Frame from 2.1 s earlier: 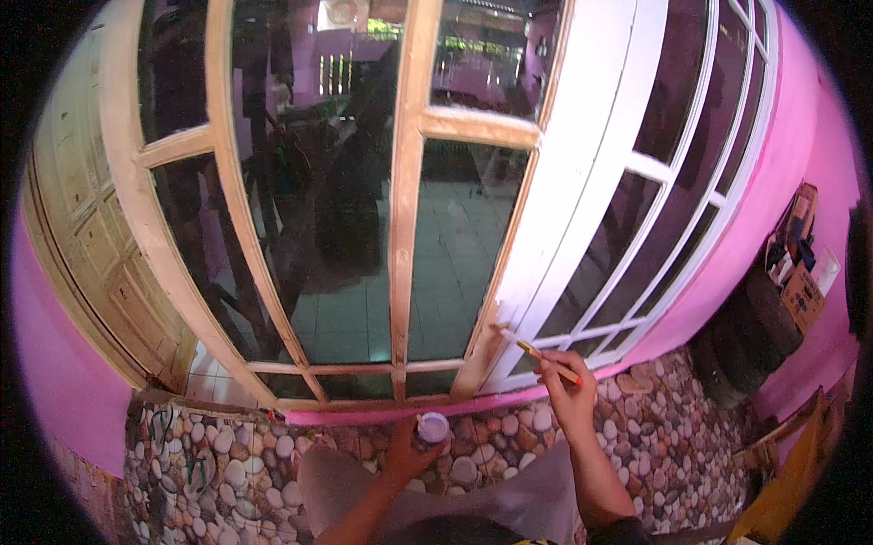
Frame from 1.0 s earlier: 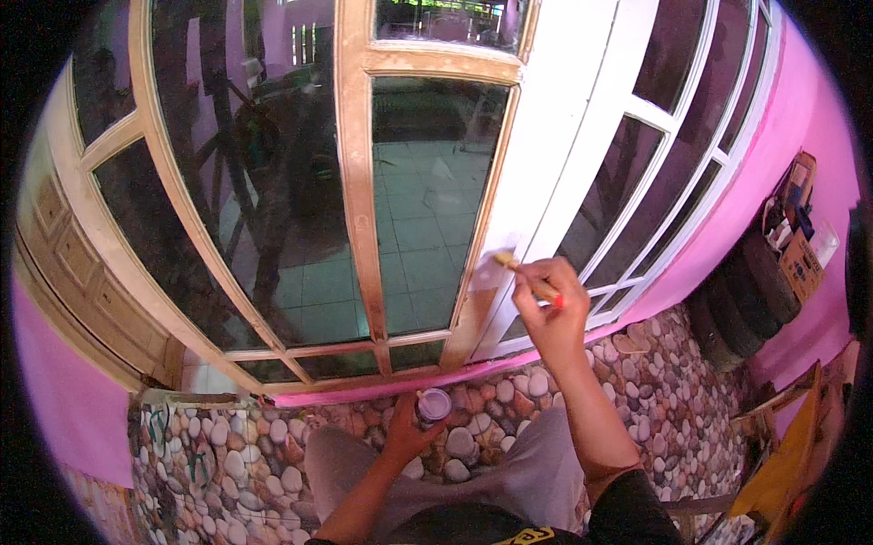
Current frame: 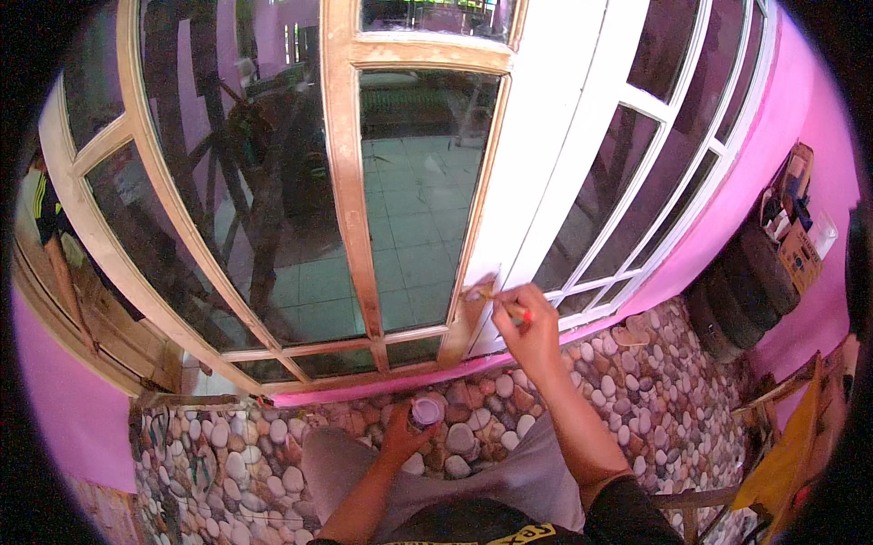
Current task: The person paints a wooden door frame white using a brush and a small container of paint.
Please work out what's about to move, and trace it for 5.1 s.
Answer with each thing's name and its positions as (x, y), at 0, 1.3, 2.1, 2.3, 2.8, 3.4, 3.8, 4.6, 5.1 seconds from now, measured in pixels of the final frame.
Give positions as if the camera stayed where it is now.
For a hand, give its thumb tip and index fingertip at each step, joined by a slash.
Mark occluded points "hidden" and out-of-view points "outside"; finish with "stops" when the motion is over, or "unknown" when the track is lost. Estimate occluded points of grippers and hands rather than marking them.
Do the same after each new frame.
paintbrush with red-tipped wooden handle: (502, 301) (532, 349) (477, 383) (481, 381) (509, 372) (513, 331) (528, 310) (518, 295) (527, 290)
left hand: (439, 428)/(416, 402) (453, 402)/(429, 377) (467, 405)/(445, 374) (466, 404)/(444, 373) (472, 396)/(447, 364) (448, 405)/(423, 380) (437, 425)/(415, 401) stops
right hand: (499, 309)/(505, 300) (527, 350)/(529, 344) (471, 385)/(476, 378) (475, 382)/(481, 377) (514, 366)/(510, 370) (518, 336)/(520, 328) (525, 321)/(531, 314) (514, 304)/(517, 294) (524, 299)/(527, 287)

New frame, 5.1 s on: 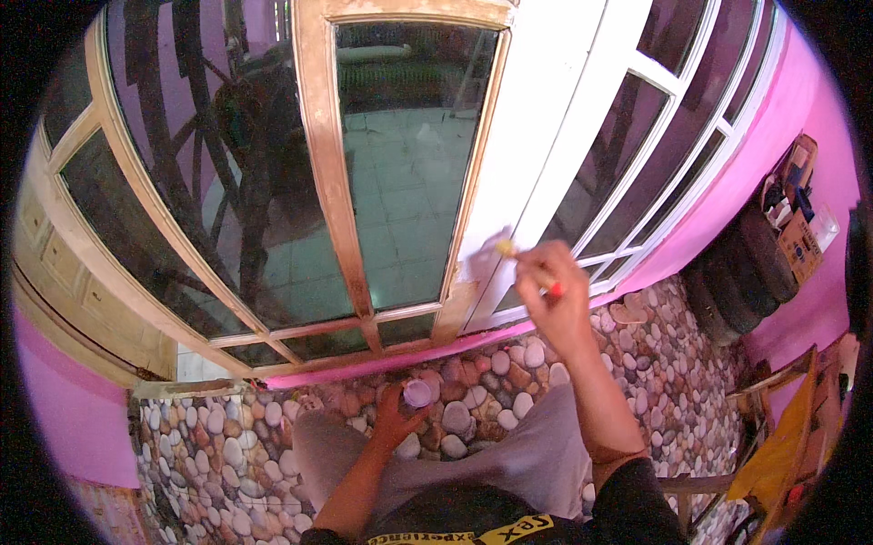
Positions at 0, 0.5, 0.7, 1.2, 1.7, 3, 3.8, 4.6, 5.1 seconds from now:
paintbrush with red-tipped wooden handle: (528, 267) (502, 295) (511, 299) (505, 303) (506, 301) (474, 360) (500, 351) (494, 320) (490, 324)
left hand: (431, 408)/(410, 383) (433, 405)/(412, 381) (430, 408)/(410, 383) (431, 407)/(410, 383) (432, 404)/(412, 379) (449, 388)/(426, 351) (457, 368)/(431, 338) (437, 391)/(410, 365) (430, 405)/(407, 381)
right hand: (524, 276)/(528, 264) (499, 300)/(502, 293) (507, 313)/(514, 301) (499, 317)/(505, 303) (507, 311)/(511, 302) (466, 360)/(471, 354) (512, 341)/(505, 346) (499, 320)/(499, 320) (489, 323)/(495, 328)

